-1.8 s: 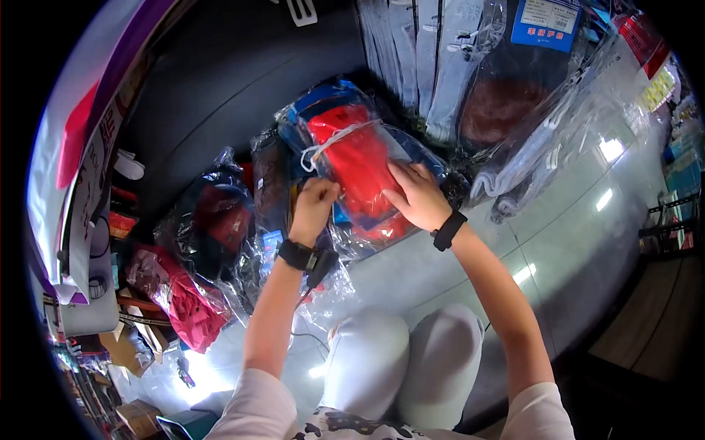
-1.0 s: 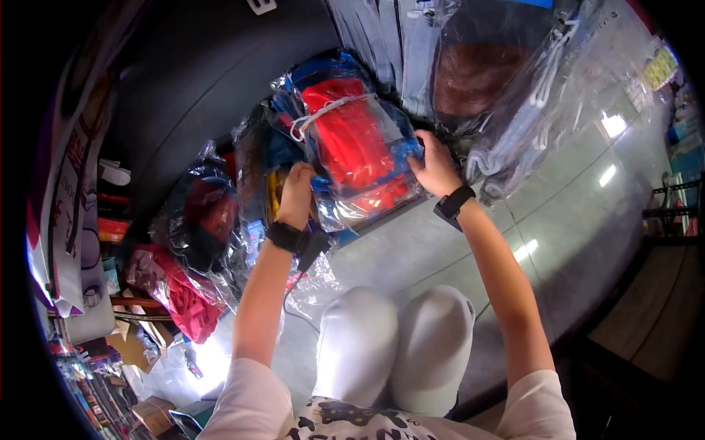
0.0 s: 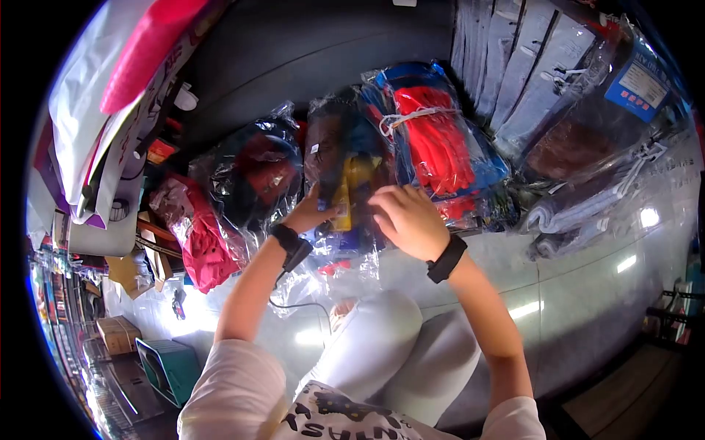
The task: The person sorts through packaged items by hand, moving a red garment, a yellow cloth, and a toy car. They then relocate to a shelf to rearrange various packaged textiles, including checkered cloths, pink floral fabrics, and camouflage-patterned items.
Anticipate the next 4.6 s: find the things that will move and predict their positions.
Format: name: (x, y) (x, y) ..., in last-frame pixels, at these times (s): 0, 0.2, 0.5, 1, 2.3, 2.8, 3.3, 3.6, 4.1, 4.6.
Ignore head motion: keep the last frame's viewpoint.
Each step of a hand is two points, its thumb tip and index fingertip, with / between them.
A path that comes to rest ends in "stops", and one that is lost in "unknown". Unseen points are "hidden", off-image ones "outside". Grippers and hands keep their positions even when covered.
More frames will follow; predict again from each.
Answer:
brown item in clear bag with blue label: (328, 165) (334, 171) (332, 185) (329, 183) (192, 216) (192, 216) (192, 216) hidden hidden hidden
packaged yellow gloves: (355, 187) hidden hidden hidden (335, 191) (335, 189) (343, 179) (354, 192) (337, 201) (337, 201)
left hand: (339, 210)/(323, 176) (342, 214)/(333, 190) (325, 204)/(307, 187) (311, 199)/(310, 184) (319, 217)/(309, 208) (323, 214)/(317, 204) (345, 206)/(328, 175) (383, 256)/(373, 216) outside/(461, 397) unknown
right hand: (382, 216)/(379, 201) (373, 231)/(372, 216) (363, 229)/(366, 200) (367, 237)/(359, 209) (348, 224)/(360, 190) (354, 217)/(367, 190) (344, 225)/(356, 198) (461, 271)/(466, 249) outside/(536, 427) outside

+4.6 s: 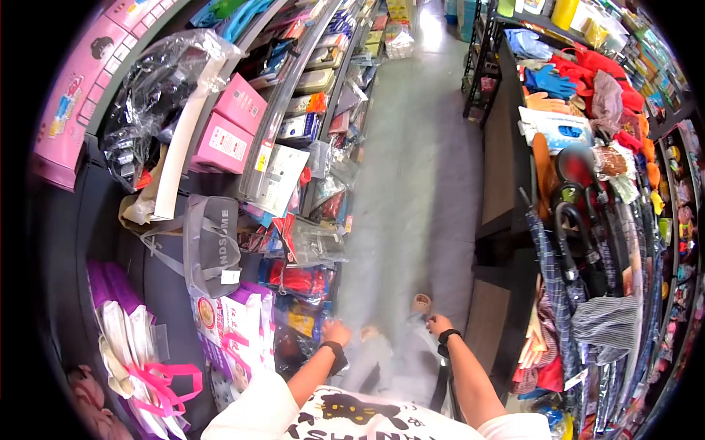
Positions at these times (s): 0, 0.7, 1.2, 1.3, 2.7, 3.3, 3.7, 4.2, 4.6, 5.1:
open blue and brown cardboard box: hidden hidden hidden hidden hidden (330, 78) (330, 78) (317, 86) (358, 67) (411, 83)
left hand: (348, 330)/(340, 323) (348, 252)/(344, 252) (364, 155)/(362, 159) (368, 152)/(365, 156) (364, 91)/(351, 88) (354, 103)/(350, 98) (333, 88)/(326, 84) (315, 91)/(312, 90) (363, 76)/(363, 74) (352, 74)/(343, 69)
right hand: (430, 320)/(429, 320) (440, 222)/(437, 224) (461, 156)/(460, 160) (457, 149)/(456, 153) (374, 69)/(372, 71) (368, 80)/(366, 82) (374, 73)/(372, 74) (385, 70)/(382, 71) (387, 61)/(383, 59) (424, 77)/(424, 77)

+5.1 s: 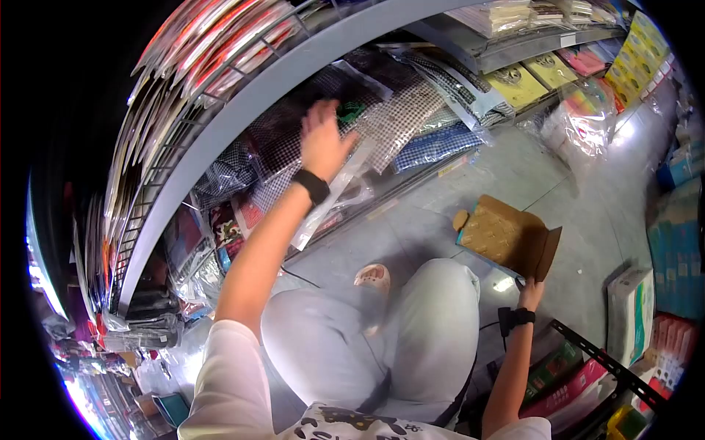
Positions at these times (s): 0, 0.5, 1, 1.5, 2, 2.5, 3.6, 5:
open blue and brown cardboard box: (507, 236) (499, 259) (493, 260) stops
green toy car: (348, 112) (348, 108) (490, 242) (496, 256) (494, 253) (499, 255) (479, 265) (479, 265)
packaged dark brown checkered cloth: (292, 130) (292, 130) (292, 130) (292, 130) (292, 130) (299, 121) (375, 145) (346, 139)
packaged purple checkered cloth: (295, 187) (295, 187) (295, 187) (295, 187) (295, 187) (295, 187) (295, 187) (312, 174)
left hand: (353, 132)/(336, 102) (328, 109)/(311, 102) (479, 231)/(468, 221) (467, 230)/(464, 218) (408, 212)/(406, 206) (279, 169)/(282, 150) (333, 211)/(325, 193) (268, 252)/(259, 228)
right hand: (532, 271)/(534, 264) (518, 286)/(532, 280) (518, 253)/(531, 233) (509, 263)/(514, 258) (505, 262)/(511, 260) (505, 260)/(512, 250) (448, 165)/(440, 125) (353, 182)/(350, 175)

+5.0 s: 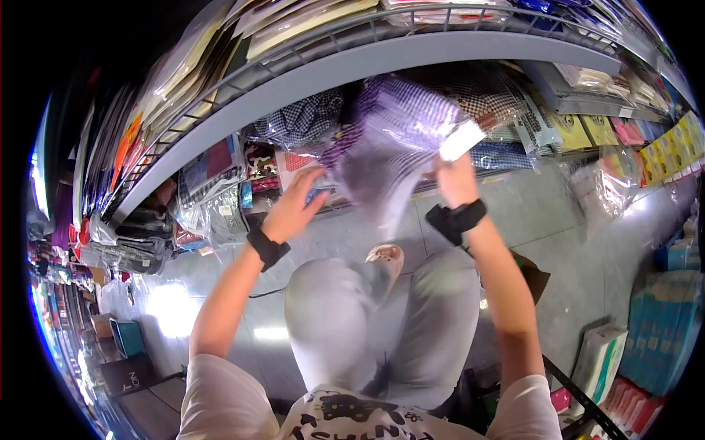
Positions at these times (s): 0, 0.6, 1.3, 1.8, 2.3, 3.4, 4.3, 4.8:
packaged purple checkered cloth: (391, 137) (498, 106) (480, 104) (465, 101) stops
packaged black and white checkered cloth: (300, 119) (340, 109) (274, 144) (278, 150) (236, 162) (184, 186) stops
packaged red checkered cloth: (295, 163) (295, 163) (295, 163) (295, 163) (295, 163) (305, 138) (329, 136) (285, 157)
packaged blue cartoon bear cloth: hidden (373, 122) (373, 122) (373, 122) (373, 122) (373, 122) (347, 104) (331, 131)
left hand: (324, 198)/(322, 171) (332, 155)/(329, 118) (225, 163)/(239, 143) (219, 180)/(241, 183) (198, 178)/(194, 162) (286, 168)/(285, 173) (296, 153)/(296, 144) (264, 156)/(293, 152)
right hand: (436, 159)/(434, 152) (537, 143)/(536, 139) (498, 150)/(510, 144) (479, 172)/(483, 159) (475, 178)/(477, 168) (458, 190)/(455, 177) (376, 117)/(376, 107) (346, 174)/(338, 146)

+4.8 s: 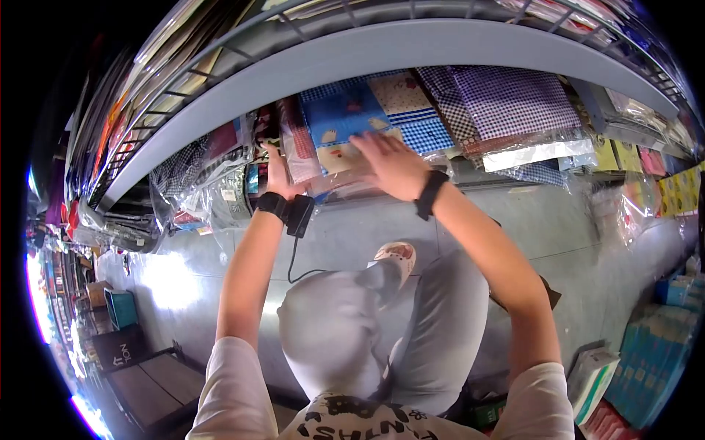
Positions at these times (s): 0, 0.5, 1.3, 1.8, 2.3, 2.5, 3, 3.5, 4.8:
packaged dark brown checkered cloth: (446, 104) (449, 100) (328, 164) (359, 159) hidden hidden hidden hidden hidden
packaged purple checkered cloth: (515, 110) (515, 105) (397, 123) (369, 125) (345, 159) (357, 148) (530, 196) (575, 258) (286, 129)
packaged red checkered cloth: (300, 141) (312, 132) hidden hidden hidden hidden hidden hidden hidden
packaged blue cartoon bear cloth: (358, 119) (368, 116) hidden hidden (401, 113) hidden hidden hidden hidden
left hand: (275, 139)/(309, 137) (331, 130)/(328, 137) (298, 134)/(334, 145) (311, 133)/(327, 141) (283, 194)/(284, 191) (292, 186)/(296, 185) (418, 195)/(410, 154) (532, 267)/(536, 223) (240, 132)/(221, 112)
right hand: (370, 171)/(365, 137) (501, 129)/(493, 113) (375, 189)/(375, 137) (411, 153)/(424, 123) (419, 166)/(436, 148) (402, 176)/(424, 155) (514, 253)/(528, 227) (551, 331)/(563, 318) (323, 130)/(347, 119)

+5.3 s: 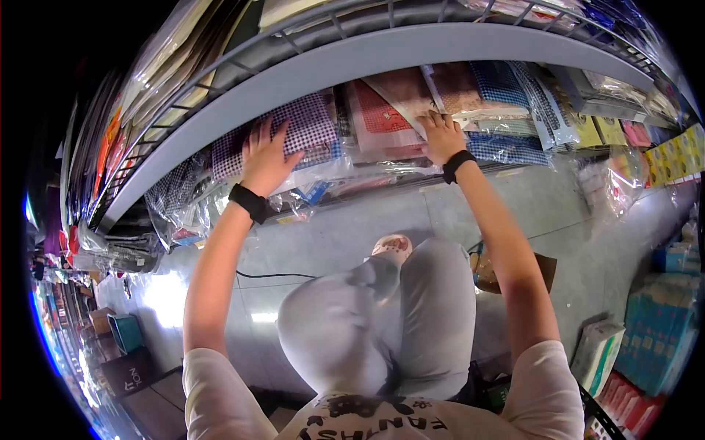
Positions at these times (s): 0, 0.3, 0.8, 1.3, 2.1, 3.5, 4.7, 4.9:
pink floral fabric in white-edged packet: (405, 97) (412, 102) (387, 138) (370, 137) (393, 144) (388, 183) (414, 126) (416, 133)
left hand: (299, 152)/(288, 124) (365, 134)/(360, 119) (364, 148)/(362, 132) (340, 155)/(337, 138) (354, 174)/(352, 151) (339, 231)/(325, 168) (94, 383)/(96, 385) (118, 372)/(117, 369)
right hand: (424, 133)/(423, 118) (439, 129)/(435, 126) (405, 205)/(393, 192) (446, 219)/(439, 204) (467, 204)/(469, 187) (477, 246)/(473, 215) (459, 164)/(462, 141) (460, 170)/(461, 147)

